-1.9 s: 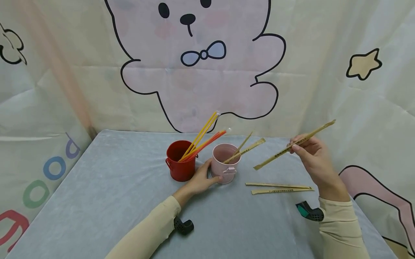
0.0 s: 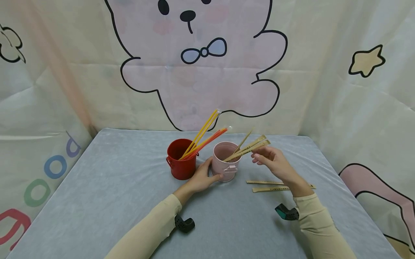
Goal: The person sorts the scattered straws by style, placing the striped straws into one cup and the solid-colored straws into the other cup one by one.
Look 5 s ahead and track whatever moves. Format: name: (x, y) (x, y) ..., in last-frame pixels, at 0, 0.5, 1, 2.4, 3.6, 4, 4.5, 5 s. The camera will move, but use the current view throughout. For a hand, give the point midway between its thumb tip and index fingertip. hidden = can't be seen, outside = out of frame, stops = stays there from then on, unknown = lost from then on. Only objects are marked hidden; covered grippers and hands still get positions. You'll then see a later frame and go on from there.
brown paper-wrapped straw: (279, 183) (279, 183) (279, 183) (279, 181) (299, 145) (296, 136) (284, 139) (265, 142)
right hand: (256, 155) (270, 160) (276, 166) (275, 182) (299, 146) (297, 136) (286, 139) (269, 142)

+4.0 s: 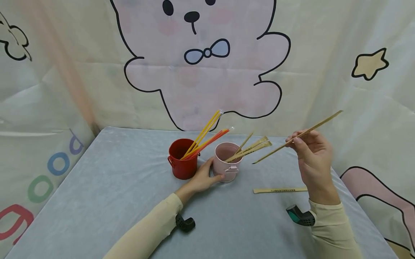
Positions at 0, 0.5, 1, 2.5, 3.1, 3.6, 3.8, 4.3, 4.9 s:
brown paper-wrapped straw: (298, 137) (286, 140) (267, 143) (247, 149) (247, 149) hidden hidden hidden hidden
right hand: (300, 138) (288, 140) (271, 143) (263, 166) (272, 177) (277, 185) (278, 188) (279, 191) (280, 193)

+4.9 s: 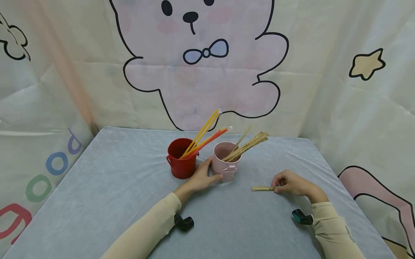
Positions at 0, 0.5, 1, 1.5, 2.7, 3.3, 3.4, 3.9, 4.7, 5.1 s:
brown paper-wrapped straw: (281, 189) (280, 183) (279, 178) (281, 172) (278, 138) (276, 135) (271, 136) (255, 143) (246, 145) (244, 145)
right hand: (278, 192) (278, 185) (276, 180) (278, 168) (284, 133) (286, 131) (282, 133) (265, 138) (251, 145) (247, 149)

